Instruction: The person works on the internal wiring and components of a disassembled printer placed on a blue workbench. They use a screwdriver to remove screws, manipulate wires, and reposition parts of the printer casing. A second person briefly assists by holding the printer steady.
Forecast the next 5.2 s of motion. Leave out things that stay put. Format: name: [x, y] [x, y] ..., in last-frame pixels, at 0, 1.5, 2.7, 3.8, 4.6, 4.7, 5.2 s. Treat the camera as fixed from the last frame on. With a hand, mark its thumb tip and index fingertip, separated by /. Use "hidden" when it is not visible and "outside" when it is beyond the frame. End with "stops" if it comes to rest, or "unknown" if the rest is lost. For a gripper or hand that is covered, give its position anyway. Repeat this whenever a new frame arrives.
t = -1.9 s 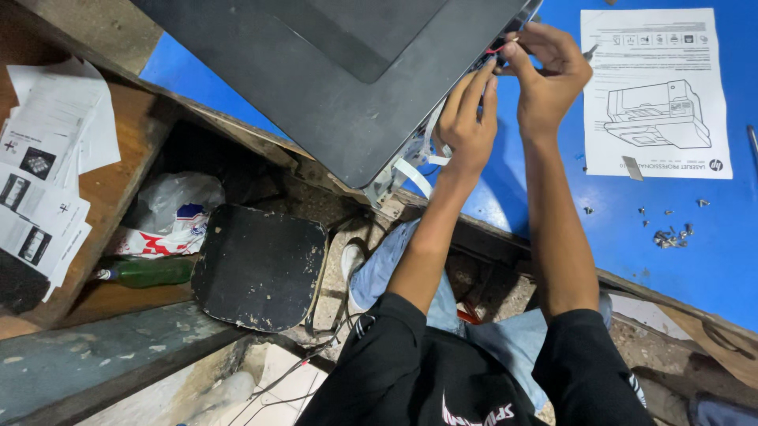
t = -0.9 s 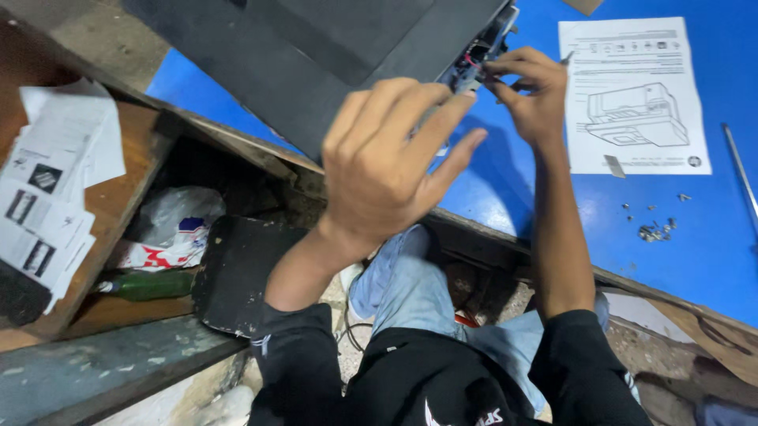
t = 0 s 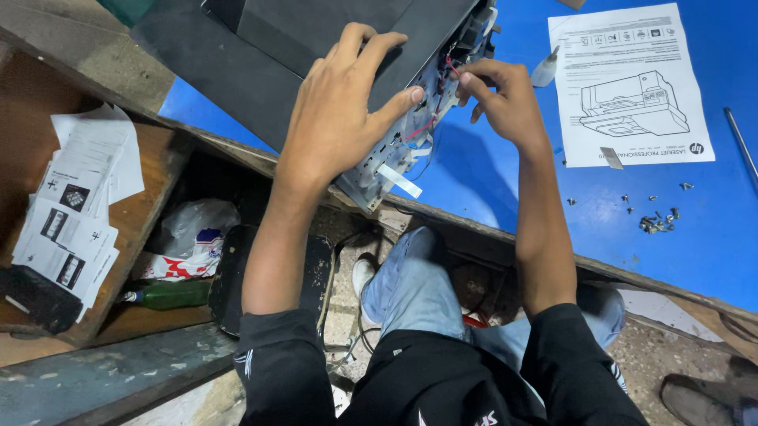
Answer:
dark grey printer: [326, 77] [335, 74] [361, 76] [333, 98] [337, 92] [337, 90] [343, 79]
left hand: [420, 98]/[400, 37] [411, 112]/[397, 37] [414, 121]/[400, 41] [416, 115]/[393, 38] stops
right hand: [460, 76]/[453, 74] [455, 61]/[465, 52] [450, 57]/[487, 70] [458, 54]/[491, 73] [457, 55]/[491, 72] [456, 56]/[490, 71] [454, 55]/[490, 65]

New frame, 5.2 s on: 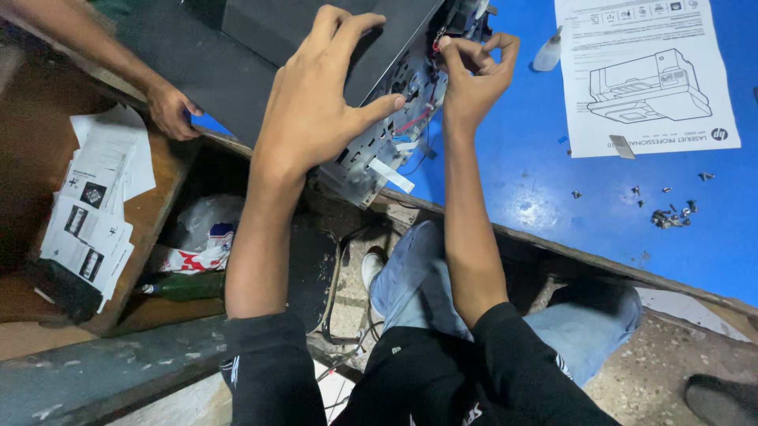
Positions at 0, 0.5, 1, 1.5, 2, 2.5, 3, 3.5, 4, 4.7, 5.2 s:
dark grey printer: [310, 69] [309, 73] [309, 72] [304, 77] [315, 77] [341, 67] [342, 70] [332, 76] stops
right hand: [447, 38]/[486, 47] [450, 36]/[487, 53] [452, 32]/[496, 49] [453, 33]/[499, 41] [453, 39]/[459, 31] [435, 40]/[433, 42] [435, 47]/[434, 49] [444, 43]/[441, 43] stops

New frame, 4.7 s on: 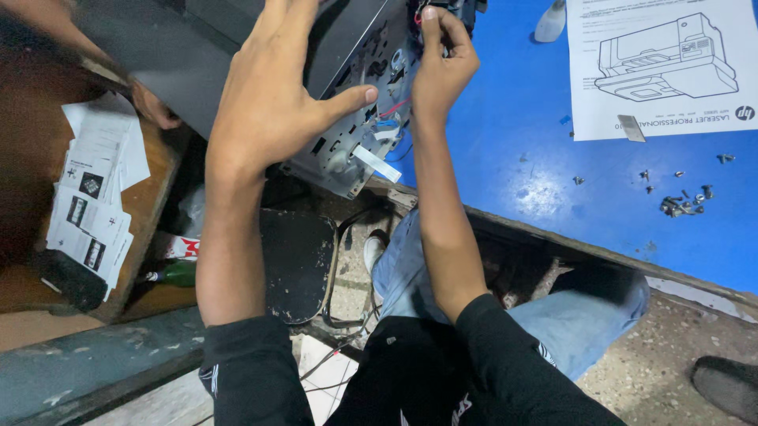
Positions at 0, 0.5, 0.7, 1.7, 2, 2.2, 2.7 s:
left hand: [363, 98]/outside [364, 97]/outside [366, 96]/outside [370, 98]/outside [379, 98]/outside [377, 97]/outside [381, 99]/[347, 8]
right hand: [430, 14]/[428, 10] [431, 16]/[428, 12] [435, 19]/[431, 19] [428, 1]/outside [432, 6]/outside [434, 2]/outside [437, 5]/outside

